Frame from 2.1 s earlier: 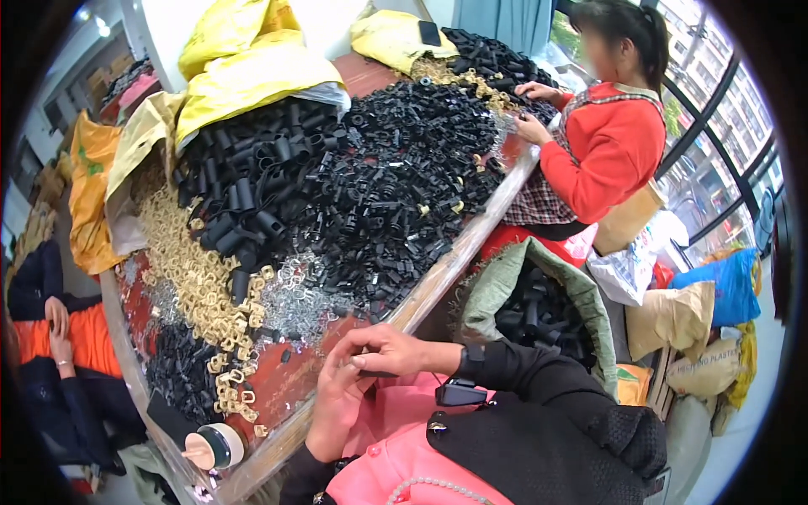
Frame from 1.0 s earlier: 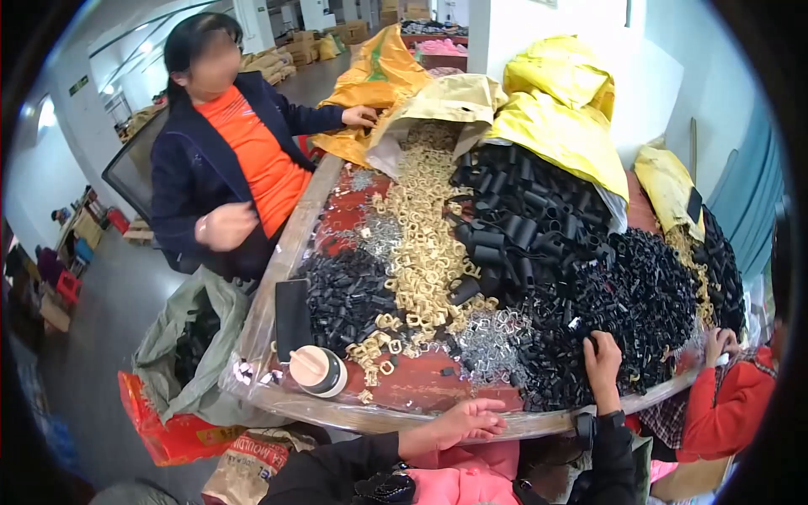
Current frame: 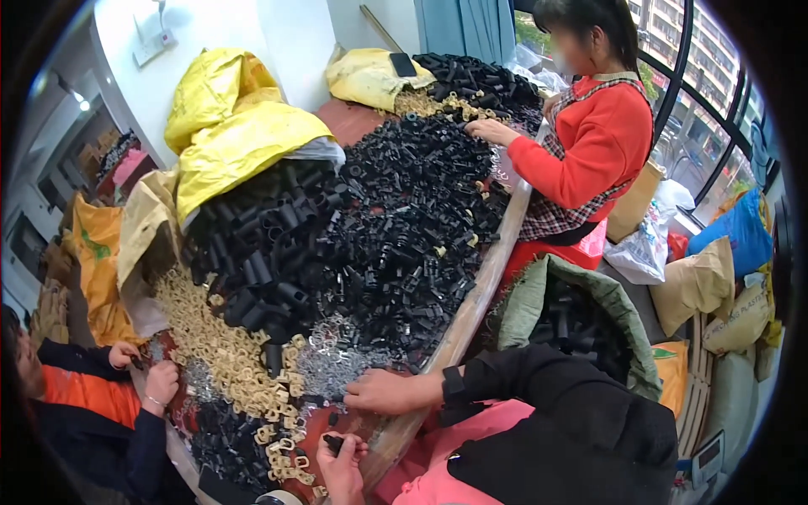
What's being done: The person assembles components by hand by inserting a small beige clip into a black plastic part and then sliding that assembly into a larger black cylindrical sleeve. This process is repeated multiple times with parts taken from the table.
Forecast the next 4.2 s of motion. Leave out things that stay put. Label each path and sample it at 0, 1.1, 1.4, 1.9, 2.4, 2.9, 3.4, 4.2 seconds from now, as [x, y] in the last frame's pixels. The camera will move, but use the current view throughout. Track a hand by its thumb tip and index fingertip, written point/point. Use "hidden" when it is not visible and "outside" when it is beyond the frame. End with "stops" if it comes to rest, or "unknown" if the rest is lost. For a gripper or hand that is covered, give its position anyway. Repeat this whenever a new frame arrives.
black plastic inner part: [335, 444] [353, 419] [360, 418] [342, 425] [357, 423] [337, 421] [367, 416] [369, 414]
left hand: [346, 441]/[341, 433] [362, 416]/[355, 410] [368, 412]/[359, 409] [349, 414]/[357, 415] [369, 416]/[370, 413] [332, 416]/[337, 404] [356, 423]/[366, 410] [366, 424]/[377, 412]
right hand: [361, 407]/[360, 400] [359, 392]/[359, 390] [362, 401]/[360, 399] [364, 413]/[358, 409] [382, 402]/[376, 399] [375, 398]/[372, 396] [377, 419]/[371, 417] [380, 418]/[380, 413]

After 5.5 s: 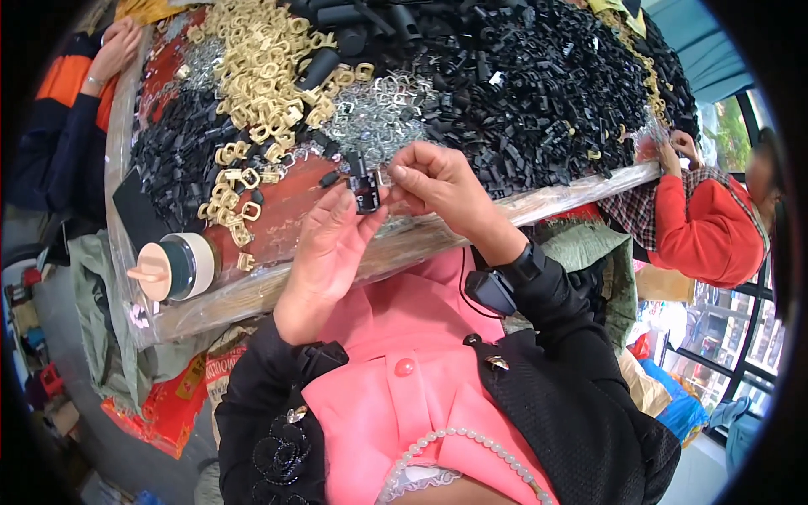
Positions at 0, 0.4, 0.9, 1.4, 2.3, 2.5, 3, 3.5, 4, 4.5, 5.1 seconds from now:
black plastic inner part: [364, 187] [351, 184] [364, 202] [372, 202] [354, 220] [356, 207] [347, 203] [355, 190] [359, 203] [348, 195] [345, 188]
silver metal clip: [384, 178] [374, 183] [384, 211] [379, 208] hidden hidden hidden hidden hidden hidden hidden
left hand: [344, 196]/[364, 182] [334, 195]/[354, 178] [343, 210]/[366, 203] [353, 206]/[374, 200] [346, 230]/[357, 217] [347, 218]/[360, 209] [332, 216]/[344, 206] [337, 206]/[347, 211] [343, 214]/[351, 214] [338, 207]/[352, 195] [340, 202]/[353, 190]
right hand: [394, 169]/[393, 176] [383, 183]/[384, 188] [393, 206]/[388, 206] [392, 207]/[400, 204] [373, 238]/[379, 228] [375, 232]/[381, 219] [429, 141]/[432, 129] [418, 126]/[419, 117] [417, 136]/[417, 126] [425, 115]/[429, 110] [348, 85]/[357, 76]

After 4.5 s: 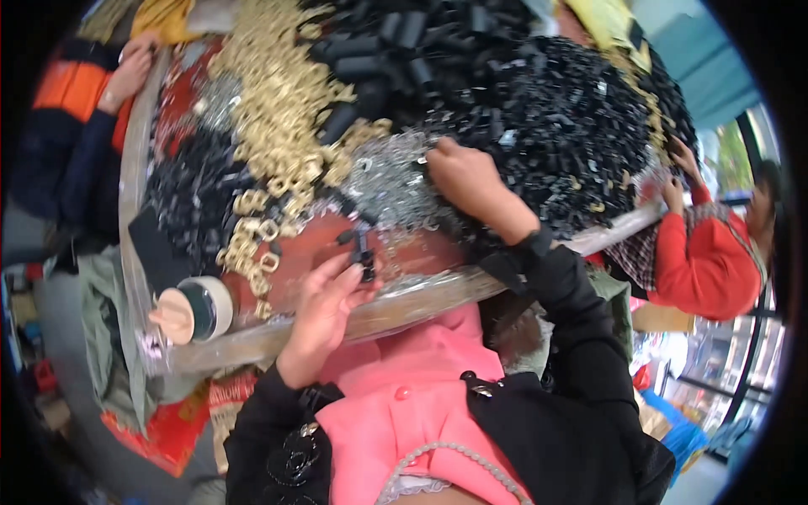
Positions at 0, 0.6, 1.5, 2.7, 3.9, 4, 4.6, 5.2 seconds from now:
black plastic inner part: [364, 256] [361, 249] [346, 223] [373, 264] [325, 261] [326, 261] [366, 279] [360, 262]
small beige clip: hidden hidden hidden [373, 272] [332, 272] [333, 272] [357, 280] [355, 272]
black cylindrical sleeve: hidden hidden hidden hidden hidden hidden [427, 121] [433, 87]
left hand: [354, 269]/[367, 255] [355, 263]/[367, 250] [336, 243]/[348, 229] [357, 276]/[378, 258] [327, 280]/[330, 259] [328, 280]/[332, 259] [352, 282]/[371, 272] [351, 272]/[359, 258]
right hand: [436, 173]/[440, 168] [363, 139]/[371, 130] [377, 227]/[370, 217] [380, 264]/[378, 261] [351, 258]/[345, 234] [350, 264]/[342, 237] [375, 285]/[370, 265] [444, 96]/[455, 78]

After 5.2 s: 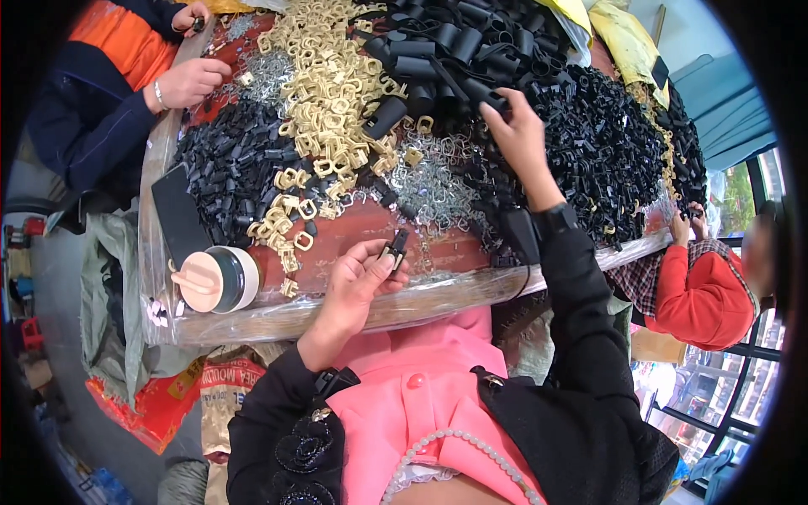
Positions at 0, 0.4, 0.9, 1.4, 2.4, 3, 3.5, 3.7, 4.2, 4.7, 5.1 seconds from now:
black plastic inner part: [396, 249] [410, 253] [408, 277] [412, 271] [430, 277] hidden hidden hidden hidden hidden hidden
small beige clip: [390, 258] [396, 259] [409, 275] [413, 269] [427, 279] hidden hidden hidden hidden hidden hidden
black cylindrical sleeve: [486, 97] [506, 230] [441, 287] [453, 286] [472, 308] [556, 333] hidden hidden hidden hidden hidden
black plastic inner part: hidden hidden hidden hidden hidden hidden hidden hidden [417, 253] [330, 258] [371, 259]
left hand: [388, 256]/[395, 245] [397, 259]/[404, 244] [413, 277]/[415, 263] [431, 287]/[412, 242] [446, 296]/[436, 253] [471, 303]/[461, 255] [534, 218]/[531, 189] [541, 224]/[532, 210] [412, 258]/[418, 250] [322, 268]/[333, 257] [356, 269]/[368, 254]
right hand: [491, 108]/[503, 93] [513, 198]/[484, 199] [446, 244]/[426, 255] [477, 240]/[428, 246] [517, 298]/[431, 248] [564, 328]/[530, 306] [582, 280]/[590, 259] [555, 200]/[561, 192] [459, 271]/[458, 264] [375, 246]/[376, 239] [405, 258]/[403, 251]

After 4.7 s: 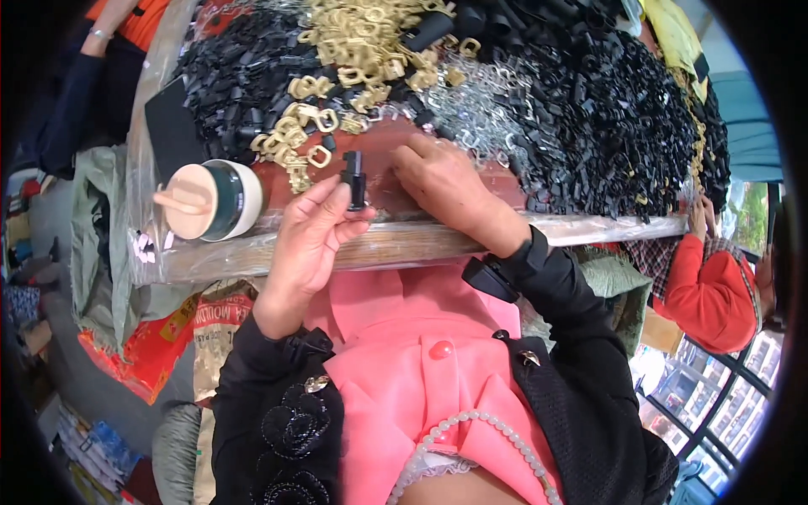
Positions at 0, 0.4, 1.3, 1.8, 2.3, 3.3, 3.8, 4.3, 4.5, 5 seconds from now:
black plastic inner part: [355, 181] [405, 185] [456, 221] [459, 187] [465, 161] [479, 188] [468, 186] [461, 182] [468, 189] [474, 211]
silver metal clip: hidden hidden hidden hidden [503, 93] hidden hidden [478, 187] [473, 196] [475, 226]
left hand: [344, 191]/[358, 180] [386, 194]/[399, 179] [443, 227]/[457, 221] [445, 195]/[457, 190] [449, 169]/[463, 162] [458, 188]/[479, 182] [445, 186]/[464, 184] [445, 189]/[458, 178] [451, 196]/[464, 184] [455, 219]/[470, 208]
right hand: [406, 173]/[408, 165] [443, 188]/[442, 180] [462, 234]/[466, 229] [497, 88]/[500, 79] [509, 97]/[511, 104] [486, 181]/[479, 195] [482, 200]/[486, 190] [490, 190]/[486, 195] [487, 200]/[490, 199] [491, 229]/[495, 226]

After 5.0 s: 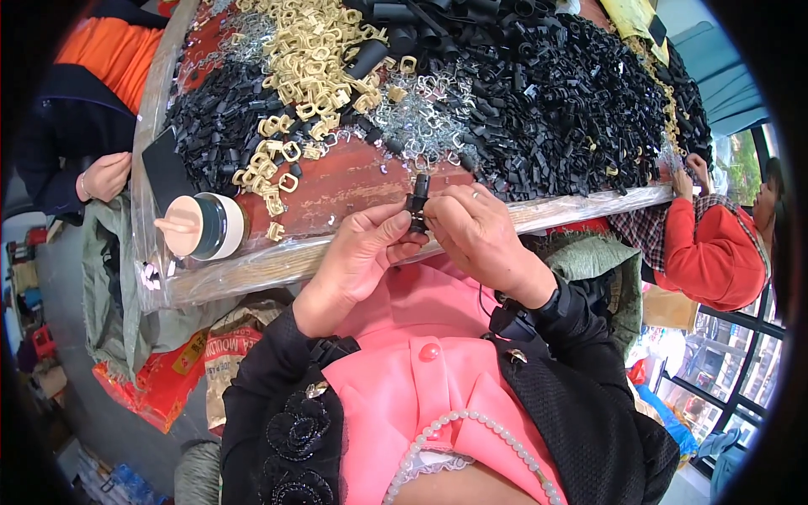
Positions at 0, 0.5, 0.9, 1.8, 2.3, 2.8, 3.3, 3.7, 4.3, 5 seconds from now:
black plastic inner part: [418, 205] [410, 205] [387, 193] [396, 184] [404, 184] [412, 203] [410, 198] [404, 207] [404, 172] [418, 213]
small beige clip: [396, 93] [396, 93] [397, 93] [423, 200] [418, 188] [410, 214] [408, 204] [405, 214] [405, 178] hidden
small black button cap: hidden hidden hidden hidden hidden hidden [468, 164] [467, 164] [421, 198] hidden
left hand: [401, 215]/[418, 204] [396, 219]/[412, 210] [376, 203]/[389, 195] [384, 199]/[396, 181] [393, 200]/[404, 185] [400, 212]/[413, 207] [399, 204]/[412, 204] [395, 215]/[406, 208] [401, 184]/[404, 171] [406, 213]/[426, 210]
right hand: [437, 218]/[438, 213] [421, 228]/[433, 215] [411, 101]/[414, 93] [423, 205]/[421, 188] [434, 177]/[428, 186] [429, 203]/[435, 205] [470, 143]/[474, 134] [466, 145]/[477, 143] [430, 196]/[432, 201] [418, 223]/[426, 198]

